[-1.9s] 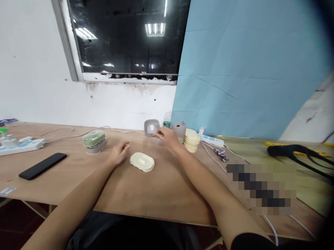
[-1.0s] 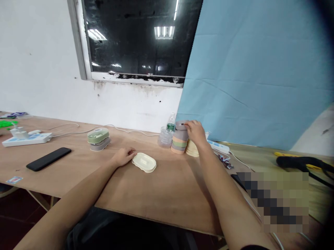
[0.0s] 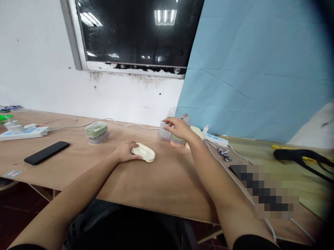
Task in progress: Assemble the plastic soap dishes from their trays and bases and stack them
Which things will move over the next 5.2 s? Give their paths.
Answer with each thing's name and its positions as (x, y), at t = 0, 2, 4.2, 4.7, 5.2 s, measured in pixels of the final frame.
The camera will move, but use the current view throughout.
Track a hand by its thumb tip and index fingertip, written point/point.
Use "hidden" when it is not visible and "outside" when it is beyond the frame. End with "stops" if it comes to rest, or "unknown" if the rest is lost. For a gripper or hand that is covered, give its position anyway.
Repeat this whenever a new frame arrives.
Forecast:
cream soap dish base: (144, 152) (198, 130) stops
green soap dish tray: (97, 130) hidden (138, 144) (136, 144) (131, 143)
clear soap dish lid: (96, 126) hidden (138, 140) (136, 142) (153, 123)
right hand: (165, 127)/(163, 122) (203, 127)/(205, 132) unknown

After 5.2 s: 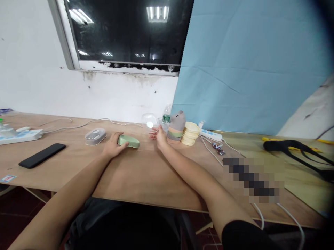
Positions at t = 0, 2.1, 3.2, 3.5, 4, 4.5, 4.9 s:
green soap dish tray: (129, 142) (198, 95) (175, 106) (172, 108) (174, 114) stops
clear soap dish lid: (150, 122) (162, 124) stops
left hand: (128, 143)/(124, 133) (135, 154)/(129, 152) (134, 154)/(130, 151) (134, 154)/(130, 151) (133, 154)/(130, 151) (133, 157)/(131, 149) (132, 147)/(130, 146)
right hand: (161, 125)/(153, 130) (203, 104)/(197, 108) (178, 101)/(181, 109) (179, 107)/(183, 107) (180, 111)/(180, 109) (173, 107)/(177, 108) (145, 149)/(142, 142)

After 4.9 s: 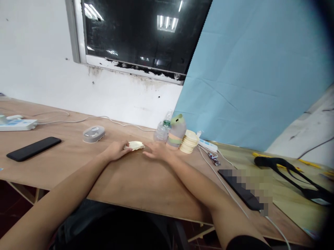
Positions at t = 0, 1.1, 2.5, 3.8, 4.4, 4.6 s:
cream soap dish base: (136, 146) (199, 130) (192, 134) stops
grey soap dish tray: (94, 135) (94, 135) (94, 135) (94, 135) (118, 138) (126, 138)
clear soap dish lid: (94, 131) (94, 131) (94, 131) (94, 131) (118, 134) (126, 135)
left hand: (132, 148)/(129, 147) (127, 143)/(125, 142) (127, 146)/(125, 144) (134, 134)/(133, 128) unknown
right hand: (145, 152)/(142, 145) (205, 130)/(204, 134) (190, 139)/(196, 137) (145, 129)/(139, 131) (136, 138)/(138, 135) (130, 143)/(134, 132)

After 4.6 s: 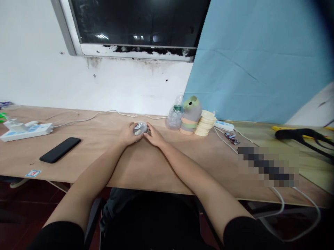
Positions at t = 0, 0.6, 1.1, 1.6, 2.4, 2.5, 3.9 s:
grey soap dish tray: (140, 130) (139, 135) (140, 134) (141, 133) (133, 121) (133, 123) (143, 132)
clear soap dish lid: (140, 127) (138, 125) (170, 112) (174, 117) stops
cream soap dish base: hidden (141, 140) (141, 140) (144, 138) (145, 131) (165, 105) hidden
left hand: (141, 134)/(137, 124) (142, 131)/(130, 114) (140, 129)/(134, 117) (143, 139)/(137, 129) (131, 122)/(131, 121) (135, 127)/(131, 123) (143, 137)/(140, 129)
right hand: (144, 134)/(146, 122) (146, 130)/(146, 122) (176, 113)/(174, 116) (170, 120)/(169, 121) (156, 126)/(155, 129) (178, 111)/(175, 115) unknown

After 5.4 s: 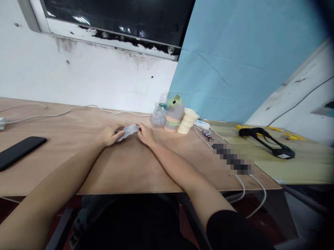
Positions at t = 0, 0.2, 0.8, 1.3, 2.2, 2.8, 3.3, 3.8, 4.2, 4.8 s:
grey soap dish tray: (128, 132) (128, 132) (130, 130) (127, 133) (121, 130) (144, 103) (182, 83) (173, 100) (172, 103) (172, 103)
left hand: (124, 132)/(125, 127) (123, 131)/(125, 128) (126, 134)/(126, 128) (121, 125)/(123, 132) (108, 116)/(115, 121) (98, 115)/(114, 121) (107, 117)/(118, 124) (113, 118)/(121, 126) stops
right hand: (137, 130)/(135, 124) (138, 130)/(135, 125) (140, 131)/(139, 130) (137, 131)/(136, 131) (137, 132)/(131, 129) (147, 115)/(149, 113) (184, 94)/(185, 93) (170, 101)/(174, 98) (165, 106)/(171, 100) (166, 106)/(170, 99)

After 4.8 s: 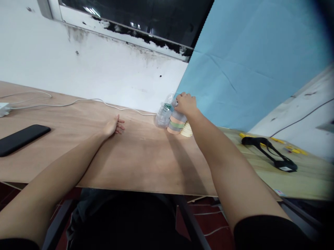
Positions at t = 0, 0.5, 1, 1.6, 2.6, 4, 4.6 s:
left hand: (118, 114)/(125, 123) (118, 114)/(124, 123) (122, 118)/(125, 125) (127, 133)/(122, 128) stops
right hand: (173, 106)/(177, 100) (171, 108)/(173, 102) (156, 134)/(154, 133) (156, 137)/(156, 137) stops

